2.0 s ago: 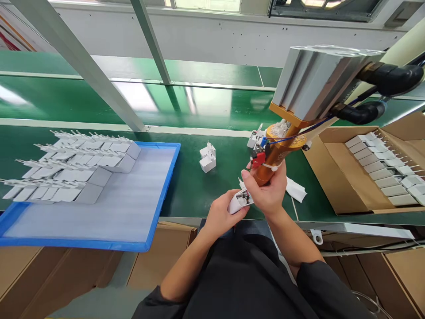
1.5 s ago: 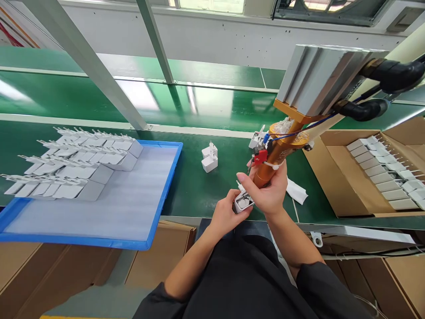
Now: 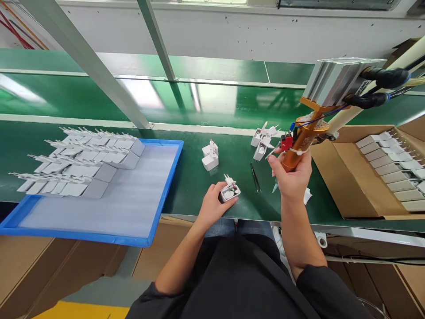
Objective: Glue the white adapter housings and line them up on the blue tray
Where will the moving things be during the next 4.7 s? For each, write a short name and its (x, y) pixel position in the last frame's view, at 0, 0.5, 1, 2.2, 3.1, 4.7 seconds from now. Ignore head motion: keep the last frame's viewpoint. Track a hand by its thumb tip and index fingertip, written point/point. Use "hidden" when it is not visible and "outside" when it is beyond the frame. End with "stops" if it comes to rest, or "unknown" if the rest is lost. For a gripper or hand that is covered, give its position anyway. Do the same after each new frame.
orange pneumatic glue dispenser: (311, 127) (314, 125) (315, 125) (312, 128) (314, 130) (321, 133)
white adapter housing: (230, 191) (231, 185) (236, 194) (218, 161) (184, 179) (149, 152)
pair of white adapter housings: (211, 156) (211, 156) (211, 156) (209, 153) (162, 186) (135, 150)
left hand: (235, 198)/(231, 187) (229, 189)/(232, 172) (240, 201)/(237, 190) (221, 164)/(212, 139) (141, 176)/(169, 161) (153, 157)/(145, 161)
right hand: (268, 157)/(284, 150) (279, 153)/(292, 149) (284, 154)/(293, 149) (287, 156)/(294, 151) (287, 158)/(296, 150) (289, 161)/(299, 159)

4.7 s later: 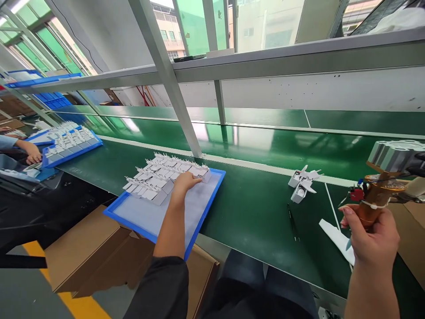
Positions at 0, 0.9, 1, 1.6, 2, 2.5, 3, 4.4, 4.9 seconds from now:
orange pneumatic glue dispenser: (384, 184) (379, 189) (382, 192) (374, 188) (357, 186) (328, 183) (331, 183) (345, 183) (359, 183)
pair of white adapter housings: (196, 171) (205, 169) stops
white adapter housing: (299, 194) (298, 186) (301, 181) (266, 228) (268, 230) (277, 242) (279, 243) (273, 243) (262, 224)
left hand: (203, 178)/(197, 180) (303, 197)/(297, 174) (301, 191)/(301, 171) (270, 240)/(268, 213) (269, 234)/(268, 224) (280, 250)/(280, 233) (284, 253)/(283, 235) (277, 244)/(275, 235) (270, 231)/(266, 217)
right hand: (341, 208)/(355, 209) (353, 214)/(353, 211) (358, 218)/(356, 213) (342, 219)/(346, 213) (317, 210)/(330, 210) (279, 205)/(301, 203) (289, 207)/(302, 208) (296, 206)/(313, 203) (311, 204)/(327, 201)

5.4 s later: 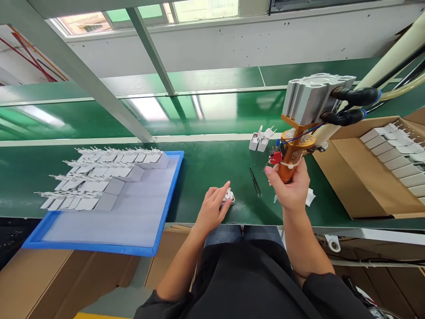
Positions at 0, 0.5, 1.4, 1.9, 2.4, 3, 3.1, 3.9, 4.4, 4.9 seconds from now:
orange pneumatic glue dispenser: (297, 141) (302, 143) (314, 149) (314, 150) (302, 146) (266, 145) (265, 146) (266, 145) (268, 145) (282, 142)
white adapter housing: (228, 197) (230, 198) (193, 166) stops
white adapter housing: (254, 142) (254, 142) (254, 142) (236, 177) (233, 197) (239, 207) (239, 207) (245, 208) (248, 210) (239, 208)
left hand: (228, 199)/(231, 184) (233, 203)/(231, 189) (257, 147)/(248, 124) (235, 184)/(230, 164) (232, 203)/(234, 188) (245, 210)/(243, 198) (246, 210)/(244, 200) (250, 213)/(249, 202) (261, 212)/(252, 201) (242, 209)/(240, 203)
right hand: (264, 169)/(276, 164) (273, 170)/(283, 166) (293, 174)/(297, 171) (291, 177)/(298, 176) (276, 177)/(282, 172) (229, 178)/(247, 171) (235, 176)/(249, 173) (228, 182)/(246, 175) (230, 185)/(246, 178) (245, 174)/(260, 167)

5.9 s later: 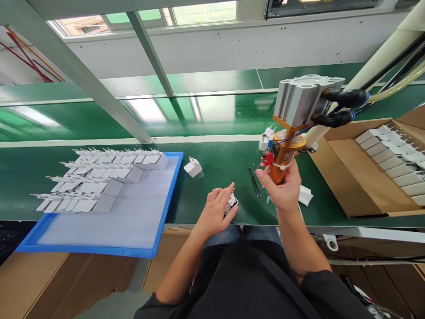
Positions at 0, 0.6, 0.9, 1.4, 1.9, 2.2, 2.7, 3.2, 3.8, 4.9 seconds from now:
orange pneumatic glue dispenser: (290, 143) (291, 144) (294, 145) (311, 150) (318, 157) (308, 152) (297, 145) (261, 145) (254, 148) (266, 145)
white adapter housing: (231, 204) (234, 202) (215, 182) (199, 170) stops
white adapter housing: (264, 142) (264, 142) (264, 142) (264, 142) (257, 145) (234, 197) (232, 198) (239, 208) (238, 209) (246, 203)
left hand: (233, 205)/(236, 185) (236, 205)/(232, 192) (218, 182)/(212, 172) (245, 157)/(236, 141) (258, 157)/(253, 140) (235, 207)/(235, 188) (233, 206)/(231, 194) (243, 211)/(241, 200) (244, 212)/(241, 202) (255, 208)/(247, 200)
right hand: (257, 172)/(269, 164) (259, 172)/(271, 165) (267, 176)/(277, 170) (295, 176)/(296, 174) (299, 182)/(303, 183) (287, 181)/(294, 180) (274, 179)/(278, 171) (227, 181)/(245, 172) (233, 179)/(249, 178) (238, 187)/(248, 176)

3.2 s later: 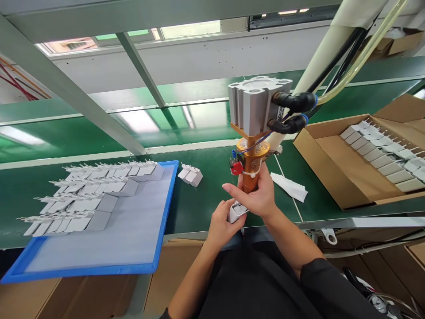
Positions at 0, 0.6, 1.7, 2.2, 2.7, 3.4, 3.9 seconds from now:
orange pneumatic glue dispenser: (253, 148) (253, 150) (253, 150) (274, 141) (278, 142) (282, 143) (285, 143)
white adapter housing: (238, 211) (238, 213) (245, 206) (231, 207) (229, 201) (227, 208) (231, 204)
left hand: (242, 214)/(239, 203) (243, 215)/(240, 205) (254, 209)/(246, 203) (236, 212)/(233, 204) (233, 199)/(233, 192) (232, 207)/(232, 200) (233, 208)/(228, 197)
right hand: (223, 185)/(240, 175) (229, 183)/(244, 181) (234, 190)/(243, 179) (247, 174)/(258, 163) (251, 173)/(262, 163) (256, 174)/(264, 161) (258, 174)/(268, 165)

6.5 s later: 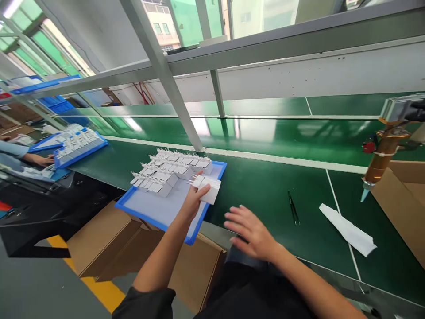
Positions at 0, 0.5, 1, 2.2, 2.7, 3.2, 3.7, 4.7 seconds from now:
left hand: (207, 182)/(204, 173) (212, 176)/(196, 162) (207, 175)/(191, 160) (206, 174)/(194, 183) (249, 165)/(239, 165) (307, 180)/(301, 179) (299, 185)/(301, 185) (299, 185)/(303, 185)
right hand: (233, 241)/(225, 227) (263, 215)/(258, 203) (262, 215)/(258, 202) (237, 217)/(233, 205) unknown

